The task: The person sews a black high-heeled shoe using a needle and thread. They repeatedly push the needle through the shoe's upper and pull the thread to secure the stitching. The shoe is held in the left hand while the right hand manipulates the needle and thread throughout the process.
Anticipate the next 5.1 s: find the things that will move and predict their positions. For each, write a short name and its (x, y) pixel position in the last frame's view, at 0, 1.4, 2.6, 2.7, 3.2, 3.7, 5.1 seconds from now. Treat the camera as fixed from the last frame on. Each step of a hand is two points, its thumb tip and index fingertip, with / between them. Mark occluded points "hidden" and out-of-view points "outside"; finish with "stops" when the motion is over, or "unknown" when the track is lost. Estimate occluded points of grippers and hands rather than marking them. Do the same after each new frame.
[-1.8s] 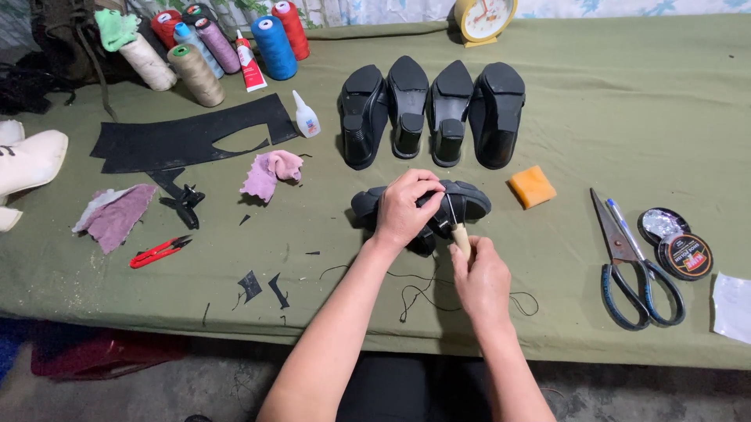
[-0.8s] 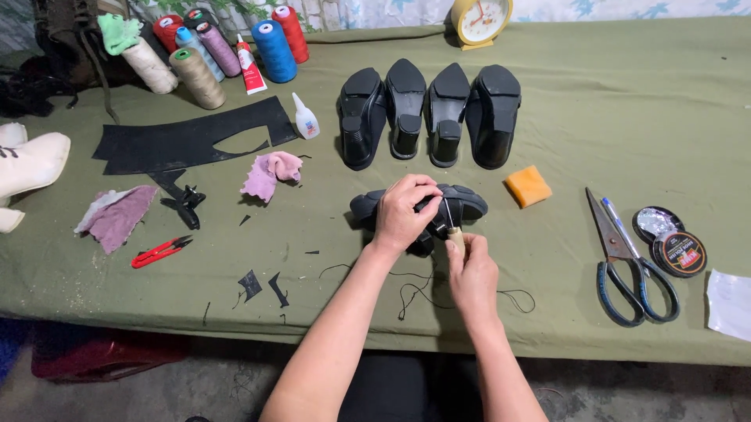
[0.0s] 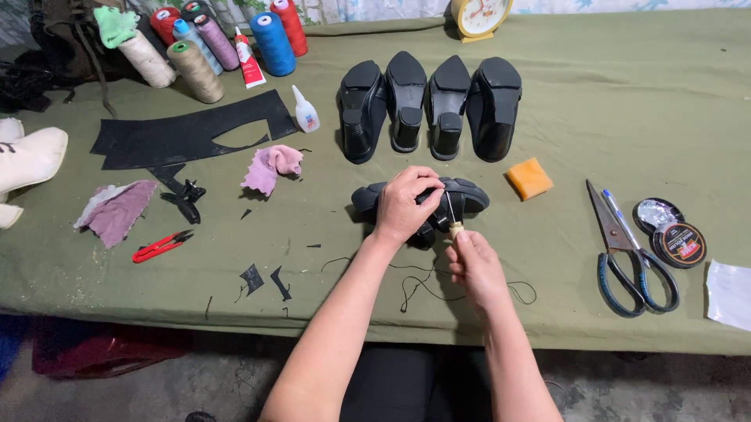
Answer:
wooden-handled sewing awl: (455, 227) (451, 223) (519, 234) (498, 233) (469, 239) (463, 234) (460, 235)
left hand: (440, 188)/(440, 188) (441, 181)/(440, 180) (433, 174)/(436, 173) (433, 181)/(437, 177) (428, 183)/(432, 169) (437, 192)/(434, 181) (427, 175)/(430, 169)
right hand: (461, 232)/(450, 238) (460, 231)/(442, 230) (530, 245)/(501, 237) (509, 244)/(483, 238) (477, 245)/(462, 243) (469, 240)/(461, 241) (464, 245)/(462, 240)

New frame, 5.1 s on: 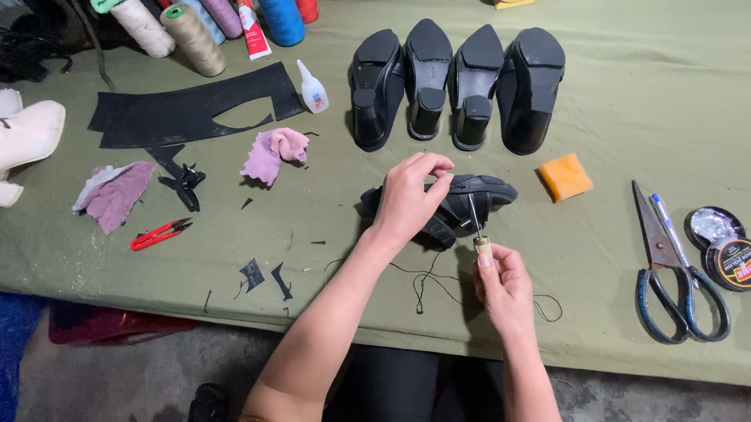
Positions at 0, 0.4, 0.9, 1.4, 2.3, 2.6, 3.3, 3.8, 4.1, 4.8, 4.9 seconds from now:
wooden-handled sewing awl: (481, 243) (481, 240) (483, 234) (480, 235) (475, 234) (479, 233) (480, 229) (478, 228) (480, 225) (476, 218) (474, 218)
left hand: (447, 176)/(452, 169) (441, 183)/(451, 163) (462, 193)/(465, 167) (457, 189)/(458, 177) (455, 191)/(458, 175) (455, 192)/(459, 173) (458, 193)/(459, 169) (459, 192)/(459, 170) (460, 191)/(460, 167) (457, 174)/(462, 155) (457, 174)/(462, 155)
right hand: (486, 256)/(483, 248) (480, 253)/(486, 244) (480, 250)/(496, 240) (478, 253)/(489, 243) (472, 247)/(480, 238) (476, 248)/(488, 237) (479, 241)/(487, 229) (480, 239)/(482, 228) (475, 236)/(486, 223) (481, 227)/(475, 223) (481, 229)/(473, 225)

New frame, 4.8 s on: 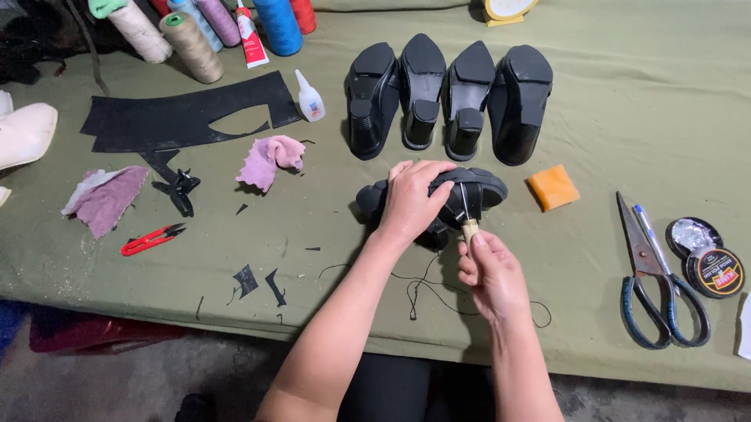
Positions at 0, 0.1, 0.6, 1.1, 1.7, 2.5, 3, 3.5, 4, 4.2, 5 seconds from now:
left hand: (451, 184)/(456, 165) (451, 184)/(456, 165) (451, 185)/(457, 166) (453, 185)/(458, 166) (452, 191)/(452, 154) (452, 195)/(452, 161) (453, 204)/(454, 173) (452, 207)/(448, 195) (449, 197)/(449, 199) (434, 195)/(438, 192) (463, 163)/(463, 176)
right hand: (475, 235)/(468, 231) (474, 237)/(467, 233) (468, 240)/(483, 228) (478, 235)/(489, 222) (482, 231)/(482, 223) (474, 231)/(470, 230) (470, 243)/(478, 234) stops

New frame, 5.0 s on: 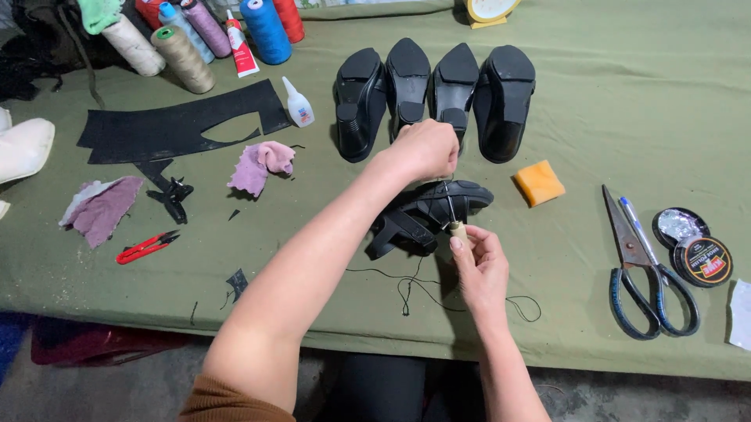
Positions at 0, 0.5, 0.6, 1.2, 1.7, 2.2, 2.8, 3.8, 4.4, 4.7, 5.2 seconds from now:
left hand: (446, 160)/(446, 173) (439, 167)/(439, 176) (438, 168)/(438, 176) (435, 168)/(441, 174) (435, 171)/(442, 170) (430, 184)/(441, 177) (427, 179)/(433, 185) (429, 179)/(429, 192) (431, 175)/(437, 185) (429, 184)/(435, 193) (443, 181)/(446, 195)

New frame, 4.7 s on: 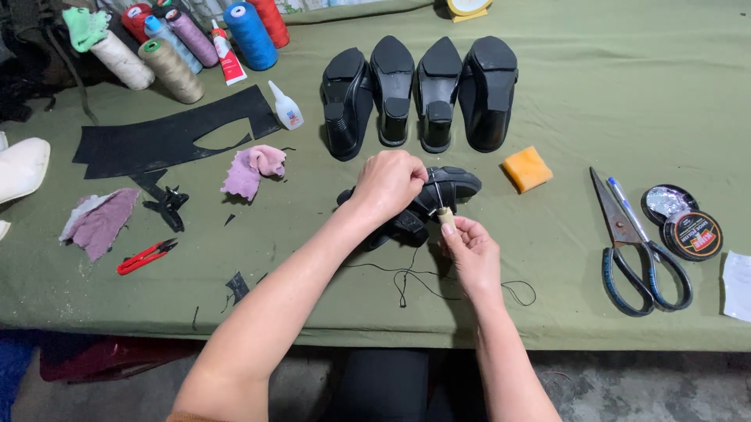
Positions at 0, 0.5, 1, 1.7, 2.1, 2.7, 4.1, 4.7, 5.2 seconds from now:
left hand: (414, 176)/(421, 185) (428, 172)/(432, 186) (436, 151)/(439, 164) (415, 163)/(419, 168) (415, 170)/(417, 177) (412, 186)/(417, 187) (425, 194)/(420, 167) stops
right hand: (444, 226)/(449, 222) (443, 226)/(450, 221) (444, 226)/(451, 221) (445, 224)/(452, 219) (444, 225)/(451, 220) (445, 227)/(451, 221) (446, 226)/(448, 224) (450, 225)/(444, 227) (448, 227)/(436, 233)

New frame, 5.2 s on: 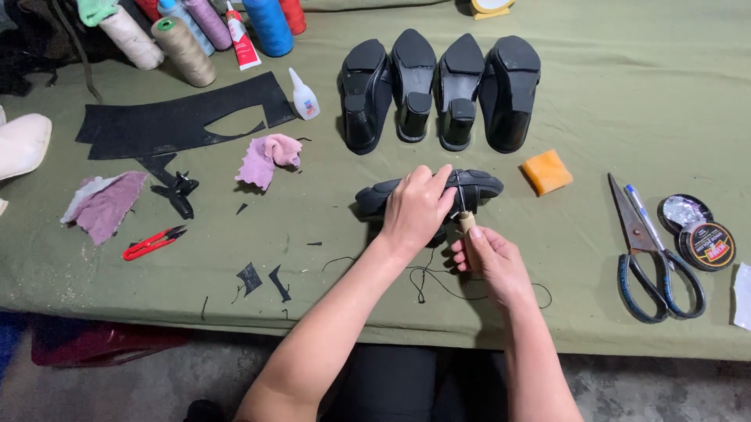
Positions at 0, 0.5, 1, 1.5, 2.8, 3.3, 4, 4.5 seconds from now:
left hand: (452, 187)/(448, 168) (452, 189)/(449, 172) (454, 187)/(449, 171) (454, 192)/(456, 181) stops
right hand: (474, 227)/(459, 233) (472, 230)/(466, 232) (469, 233)/(466, 229) (467, 236)/(478, 229) (466, 233)/(473, 230) (464, 237)/(468, 232) (472, 234)/(454, 231) (466, 236)/(474, 232)

